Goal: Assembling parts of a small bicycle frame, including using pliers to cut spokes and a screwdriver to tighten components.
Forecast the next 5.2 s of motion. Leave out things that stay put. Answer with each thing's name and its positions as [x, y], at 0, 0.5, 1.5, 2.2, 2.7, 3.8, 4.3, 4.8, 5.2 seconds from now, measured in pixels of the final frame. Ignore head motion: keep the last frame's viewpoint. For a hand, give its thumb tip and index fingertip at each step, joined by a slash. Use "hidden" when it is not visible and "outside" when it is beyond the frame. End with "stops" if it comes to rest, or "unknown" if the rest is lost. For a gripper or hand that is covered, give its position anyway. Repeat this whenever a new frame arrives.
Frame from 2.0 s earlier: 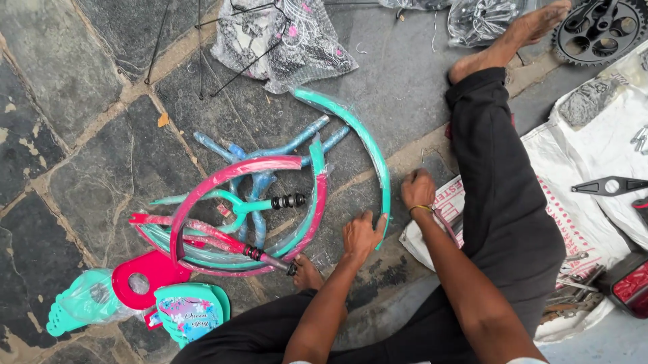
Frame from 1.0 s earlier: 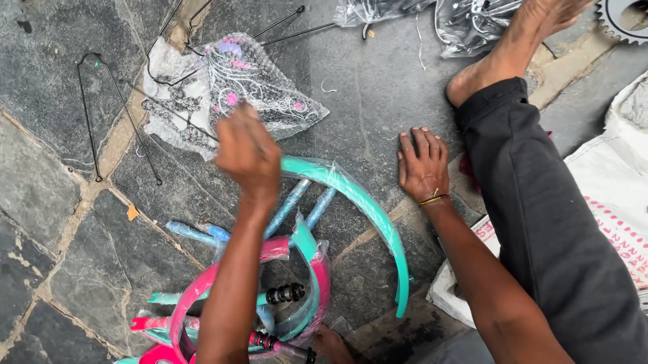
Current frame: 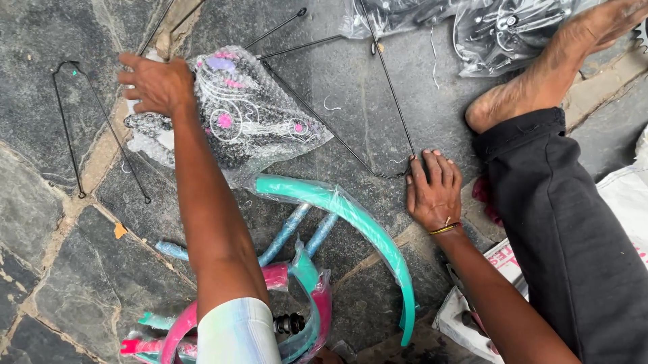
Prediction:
pink-handled pliers: [487, 314] [487, 314] [487, 314] [487, 314] [487, 314] [487, 314] [487, 314] [487, 314] [518, 296]
black U-shaped wire stay: [373, 142] [373, 142] [373, 142] [373, 142] [373, 142] outside [253, 317] [237, 313] [299, 324]
black U-shaped wire stay: [170, 35] [186, 39] [378, 105] [378, 105] [378, 105] outside [255, 338] [240, 329] [307, 344]
black U-shaped wire stay: [289, 40] [173, 37] [352, 119] [352, 119] [352, 119] outside [252, 308] [235, 307] [297, 317]
black U-shaped wire stay: [93, 129] [93, 129] [93, 129] [253, 140] [319, 130] outside [252, 311] [236, 309] [299, 322]
left hand: [177, 66]/[118, 58] outside/[160, 16] [163, 144]/[129, 143] [197, 137]/[206, 137] [366, 162]/[374, 128] outside outside/[195, 360] [197, 329]/[219, 334] [283, 331]/[295, 338]
right hand: [411, 178]/[414, 158] [419, 174]/[424, 154] [429, 173]/[436, 152] [424, 163]/[433, 141] [428, 160]/[436, 138] outside [608, 358]/[624, 337] [546, 273]/[547, 267] [504, 241]/[508, 233]

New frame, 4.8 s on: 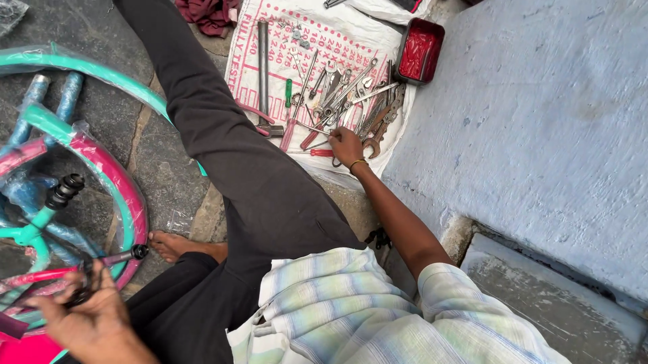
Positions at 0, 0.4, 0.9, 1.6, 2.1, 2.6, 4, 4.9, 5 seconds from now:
pink-handled pliers: [263, 125] [276, 126] [273, 90] [136, 303] [118, 261] [130, 269] [158, 330] [142, 327] [147, 330]
black U-shaped wire stay: [81, 281] [142, 241] [106, 257] [121, 263] [125, 264] [132, 265] [138, 239] [135, 249] [128, 259]
black U-shaped wire stay: [81, 281] [142, 241] [111, 254] [132, 248] [142, 243] [132, 248] [136, 235] [136, 243] [129, 252]
black U-shaped wire stay: [81, 281] [138, 249] [166, 222] [180, 189] [189, 186] [181, 191] [186, 176] stops
black U-shaped wire stay: [81, 281] [143, 239] [98, 262] [122, 261] [134, 253] [125, 257] [128, 243] [130, 250] [123, 260]
left hand: [29, 306]/[61, 303] [123, 253]/[139, 254] [137, 270]/[145, 260] [142, 249]/[156, 245] [166, 230]/[181, 226] [175, 246]/[223, 221] [174, 220]/[178, 199] [174, 217]/[191, 186] [164, 227]/[185, 190]
right hand: [330, 138]/[332, 136] [284, 123]/[284, 118] [295, 98]/[297, 97] [208, 264]/[199, 253] [184, 239]/[178, 231] [199, 237]/[200, 234] [256, 277]/[240, 275] [227, 258]/[213, 266] [235, 259]/[224, 265]

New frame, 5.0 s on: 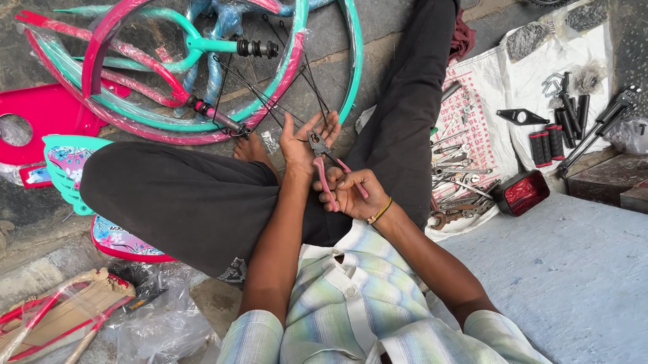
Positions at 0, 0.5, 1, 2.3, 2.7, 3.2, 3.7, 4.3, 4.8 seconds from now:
pink-handled pliers: [326, 162] [342, 188] [343, 196] [438, 99] [443, 100] [438, 105] [435, 102] [340, 207] [321, 196]
black U-shaped wire stay: [299, 106] [314, 112] [312, 111] [352, 63] [383, 46] stops
black U-shaped wire stay: [263, 101] [280, 85] hidden hidden [416, 108] [416, 108] [377, 115] [332, 88] [277, 104]
black U-shaped wire stay: [263, 101] [275, 86] [316, 112] stops
black U-shaped wire stay: [263, 101] [276, 86] [310, 122] stops
left hand: [289, 113]/[326, 109] [302, 121]/[342, 103] [308, 125]/[345, 104] [369, 88]/[338, 88] [343, 78]/[316, 70] [321, 157]/[270, 155] [318, 150]/[293, 145] [218, 74]/[246, 24] [206, 84]/[236, 14]
right hand: [344, 184]/[334, 179] [375, 219]/[321, 202] [375, 240]/[347, 241] [420, 124]/[412, 101] [427, 126]/[416, 102] [422, 129]/[412, 106] [422, 129]/[408, 106] [393, 257]/[333, 258] [378, 246]/[308, 243]

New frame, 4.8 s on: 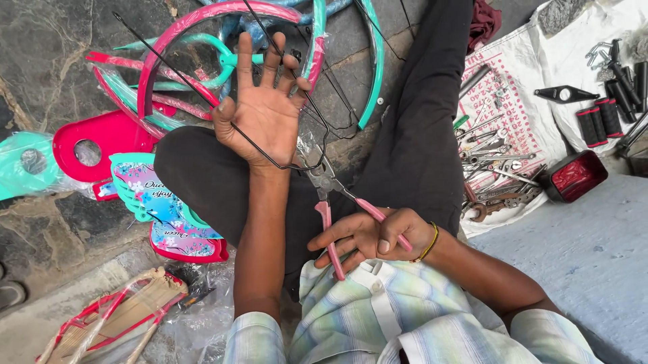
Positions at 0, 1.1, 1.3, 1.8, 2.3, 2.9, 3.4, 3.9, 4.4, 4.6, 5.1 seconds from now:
pink-handled pliers: [334, 200] [336, 205] [339, 211] [341, 214] [441, 117] [476, 99] [454, 102] [409, 146] [379, 171] [370, 168] [377, 169]
black U-shaped wire stay: [268, 121] [273, 126] [277, 130] [279, 131] [337, 106] [387, 50] [374, 37] stops
black U-shaped wire stay: [334, 101] [334, 101] [334, 101] [334, 101] [334, 101] [334, 101] [334, 101] [339, 103] [297, 94] [303, 97] [306, 91]
black U-shaped wire stay: [326, 113] [326, 113] [326, 113] [326, 113] [326, 113] [326, 113] [305, 135] [321, 106] [297, 94] [303, 97] [306, 94]
left hand: [220, 105]/[245, 38] [240, 108]/[271, 41] [249, 113]/[276, 42] [249, 116]/[277, 46] [358, 62]/[328, 66] [411, 56]/[381, 33] [307, 133]/[313, 140] [312, 111]/[324, 122] [315, 102]/[316, 102] [318, 105]/[321, 107] [332, 113]/[333, 109]
right hand: [391, 248]/[325, 246] [410, 266]/[325, 256] [413, 269]/[333, 263] [405, 276]/[375, 278] [422, 176]/[409, 139] [449, 131]/[440, 108] [433, 131]/[426, 112] [418, 176]/[416, 177] [401, 227]/[364, 187] [393, 226]/[364, 183] [397, 224]/[384, 214]

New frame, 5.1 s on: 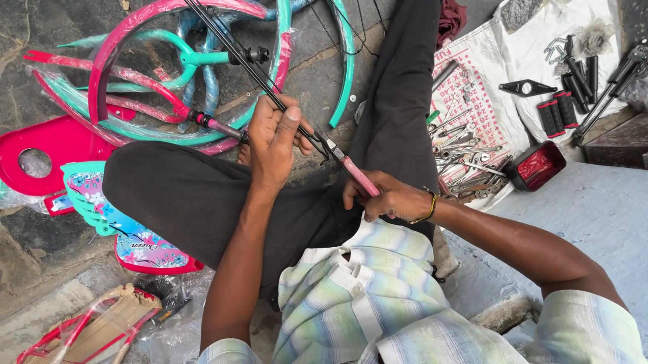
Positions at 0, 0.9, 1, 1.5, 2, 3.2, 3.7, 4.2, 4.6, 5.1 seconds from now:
pink-handled pliers: [346, 164] [343, 164] [340, 167] [340, 169] [345, 169] hidden [330, 120] [317, 110] [362, 153] [337, 154]
black U-shaped wire stay: [263, 86] [269, 75] [264, 82] [259, 85] [267, 87] [349, 16] [377, 19] stops
black U-shaped wire stay: [263, 89] [277, 107] [266, 101] [255, 98] [256, 102] [236, 98] [236, 91] [280, 68] [257, 82] [267, 83]
left hand: [294, 108]/[295, 104] [296, 110]/[289, 105] [293, 105]/[275, 99] [280, 98]/[275, 99] [279, 99]/[275, 102] [225, 87]/[254, 107] [216, 80]/[246, 94] [305, 97]/[271, 67] [269, 97]/[261, 63] [284, 92]/[249, 62]
right hand: [369, 219]/[356, 209] [357, 220]/[358, 213] [357, 223]/[356, 215] [363, 223]/[335, 177] [367, 223]/[340, 188] [348, 67]/[349, 68] [318, 142]/[315, 149] [307, 154]/[303, 130] [371, 193]/[356, 169] [352, 199]/[332, 148]

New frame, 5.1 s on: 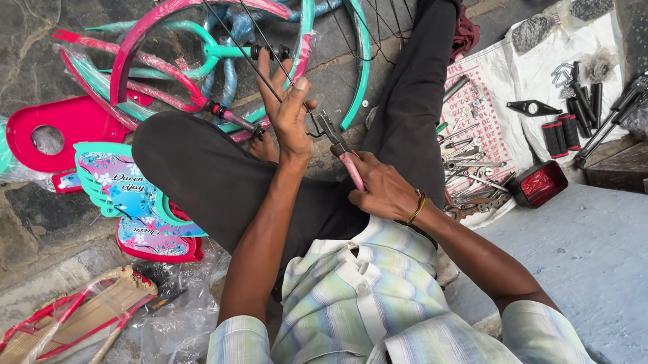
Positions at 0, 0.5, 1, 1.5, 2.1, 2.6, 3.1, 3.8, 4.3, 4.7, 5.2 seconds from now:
teal mudguard in plastic wrap: [362, 45] [362, 45] [362, 45] [362, 45] [362, 45] [362, 45] [364, 29] [349, 66] [343, 54] [300, 23] [318, 19]
pink-handled pliers: [342, 152] [346, 164] [350, 168] [343, 167] [413, 121] [450, 120] [472, 148] [491, 128] hidden hidden hidden
black U-shaped wire stay: [278, 76] [290, 74] [300, 75] [295, 80] [348, 41] [361, 23] [376, 12] stops
left hand: [298, 82]/[265, 53] [317, 92]/[278, 57] [327, 102]/[282, 54] [325, 99]/[283, 62] [381, 52]/[375, 44] [392, 49]/[381, 37] [365, 108]/[358, 101] [351, 163]/[345, 151] [364, 143]/[339, 102] [332, 72]/[325, 44] [334, 64]/[336, 45]
right hand: [354, 196]/[337, 145] [349, 207]/[331, 175] [356, 211]/[340, 179] [350, 211]/[340, 190] [410, 141]/[401, 120] [444, 137]/[443, 119] [470, 151]/[475, 156] [349, 89]/[354, 97] [376, 1]/[378, 3] [374, 96]/[374, 89] [367, 101]/[369, 90]

